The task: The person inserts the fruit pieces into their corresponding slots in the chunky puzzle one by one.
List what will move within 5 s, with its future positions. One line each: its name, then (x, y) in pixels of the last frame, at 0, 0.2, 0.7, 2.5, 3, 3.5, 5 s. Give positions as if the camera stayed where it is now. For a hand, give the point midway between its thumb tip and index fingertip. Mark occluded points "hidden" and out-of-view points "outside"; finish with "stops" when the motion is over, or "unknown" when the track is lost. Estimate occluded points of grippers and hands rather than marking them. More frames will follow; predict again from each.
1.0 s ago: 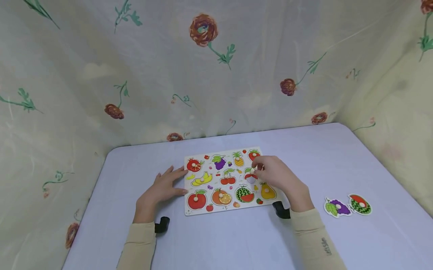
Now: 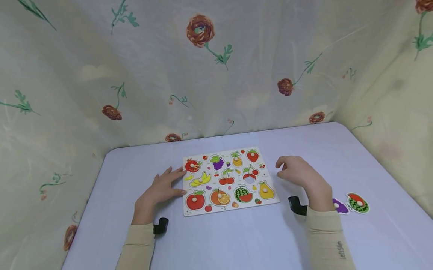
purple grape puzzle piece: (339, 207) (339, 207) (339, 207) (339, 207) hidden hidden (295, 187)
right hand: (280, 169) (287, 170) (304, 177) (340, 199) unknown

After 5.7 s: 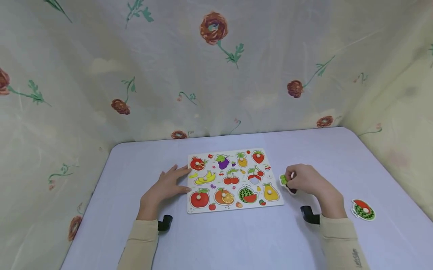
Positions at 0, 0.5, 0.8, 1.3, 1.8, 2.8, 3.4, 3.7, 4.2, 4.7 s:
purple grape puzzle piece: (288, 184) (280, 177) (274, 176) (264, 173) (254, 172) (237, 168) (227, 164) (224, 163) stops
right hand: (290, 181) (283, 175) (276, 174) (268, 171) (259, 170) (242, 165) (233, 161) (230, 160) (228, 160) (227, 159)

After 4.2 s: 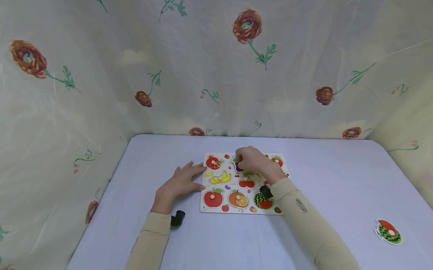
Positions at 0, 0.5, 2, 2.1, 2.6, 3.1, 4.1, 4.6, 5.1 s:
right hand: (245, 162) (244, 161) (246, 163) (246, 163) (247, 164) (254, 167) (273, 169) (292, 171) (307, 174)

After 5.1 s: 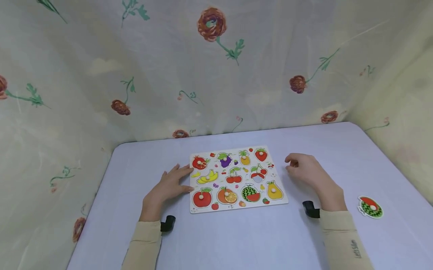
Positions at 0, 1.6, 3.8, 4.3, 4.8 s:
watermelon puzzle piece: (370, 207) (370, 207) hidden (362, 203) (349, 199)
right hand: (289, 163) (338, 180) unknown

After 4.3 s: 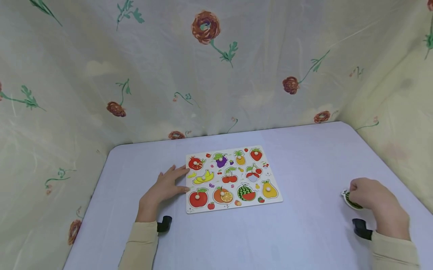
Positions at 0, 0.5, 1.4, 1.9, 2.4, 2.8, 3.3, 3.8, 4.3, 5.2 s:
watermelon puzzle piece: (353, 200) (341, 196) (313, 191) (300, 190) (289, 185) (280, 185) (268, 187) (258, 189) (249, 193) (244, 193)
right hand: (354, 192) (342, 189) (313, 184) (299, 183) (289, 179) (280, 177) (269, 179) (261, 183) (253, 186) (247, 188)

